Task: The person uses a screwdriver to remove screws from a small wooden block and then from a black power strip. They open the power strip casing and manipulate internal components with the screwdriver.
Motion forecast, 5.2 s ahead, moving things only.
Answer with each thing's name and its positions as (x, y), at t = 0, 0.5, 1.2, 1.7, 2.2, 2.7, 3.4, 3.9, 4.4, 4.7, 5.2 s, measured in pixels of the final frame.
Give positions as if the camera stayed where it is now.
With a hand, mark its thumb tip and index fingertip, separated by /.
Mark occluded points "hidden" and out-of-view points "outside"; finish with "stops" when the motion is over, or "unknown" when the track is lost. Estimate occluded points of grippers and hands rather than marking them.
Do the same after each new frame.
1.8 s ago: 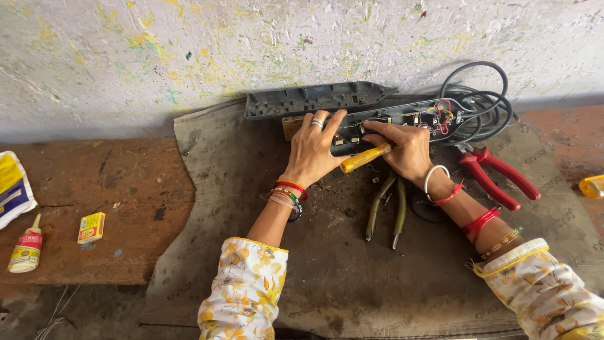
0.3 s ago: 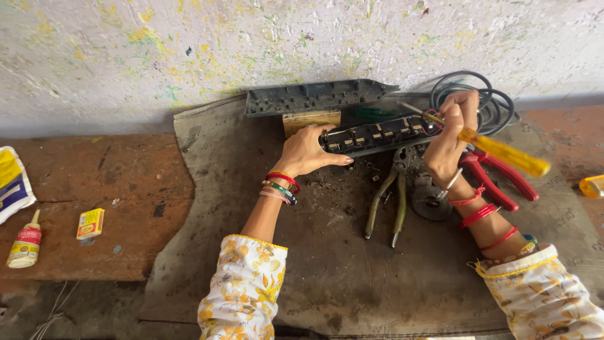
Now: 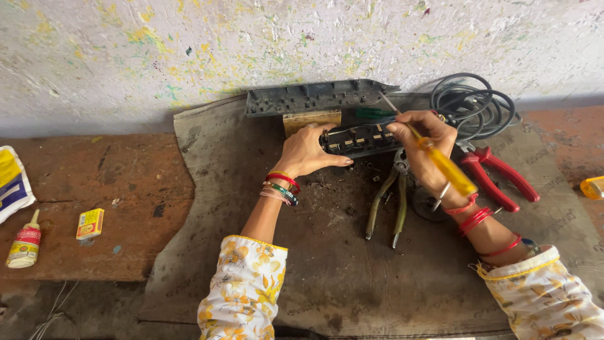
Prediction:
yellow-handled screwdriver: (429, 149) (442, 119) (429, 131) (436, 130) (429, 134) (426, 137) (395, 151) (392, 162) (394, 152) (390, 157) (402, 150)
left hand: (348, 165)/(333, 130) (348, 165)/(337, 118) (348, 166)/(335, 116) (340, 165)/(336, 123) (327, 129)/(326, 126) (332, 138)/(327, 124) (334, 135)/(329, 128) (333, 135)/(331, 128) stops
right hand: (393, 126)/(400, 122) (399, 124)/(394, 124) (386, 129)/(384, 126) (393, 127)/(392, 123) (387, 130)/(387, 125) (386, 133)/(385, 126) (358, 154)/(355, 143) (355, 158)/(353, 149) (357, 153)/(355, 145) (354, 157)/(354, 148) (365, 149)/(363, 142)

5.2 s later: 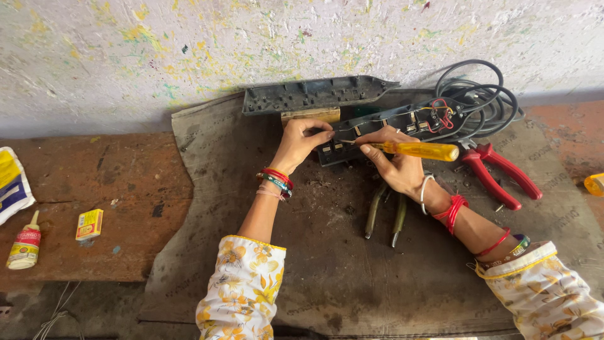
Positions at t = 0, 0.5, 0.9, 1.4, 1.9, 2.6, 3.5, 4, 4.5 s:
yellow-handled screwdriver: (401, 148) (398, 150) (398, 150) (393, 153) (394, 152) (395, 156) (372, 182) (376, 180) (382, 182)
right hand: (364, 147)/(361, 141) (362, 147)/(361, 139) (361, 148)/(360, 140) (359, 151)/(357, 142) (359, 151)/(357, 141) (360, 153)/(357, 144) (360, 168)/(344, 151) (360, 167)/(344, 150) (354, 167)/(351, 159)

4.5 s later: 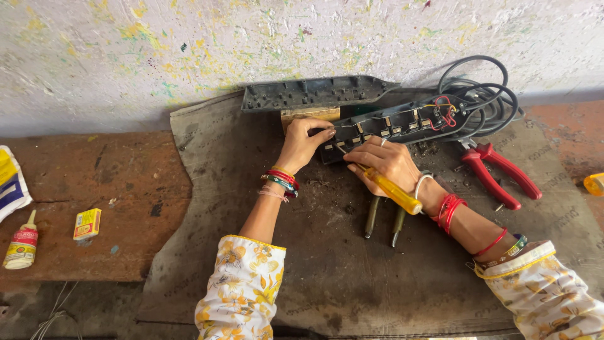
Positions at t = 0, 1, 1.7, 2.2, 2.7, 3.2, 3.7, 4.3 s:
yellow-handled screwdriver: (381, 181) (383, 180) (386, 174) (406, 143) (390, 139) (398, 141) (443, 111) (409, 135)
left hand: (332, 132)/(331, 126) (332, 131)/(331, 127) (332, 133)/(330, 125) (331, 131)/(332, 128) (332, 130)/(332, 127) (329, 130)/(332, 127) (332, 132)/(320, 126) (324, 128)/(313, 127)
right hand: (353, 167)/(350, 159) (354, 167)/(351, 158) (354, 164)/(353, 156) (365, 140)/(362, 134) (356, 145)/(353, 138) (360, 140)/(357, 132) (398, 118)/(395, 122) (373, 136)/(370, 130)

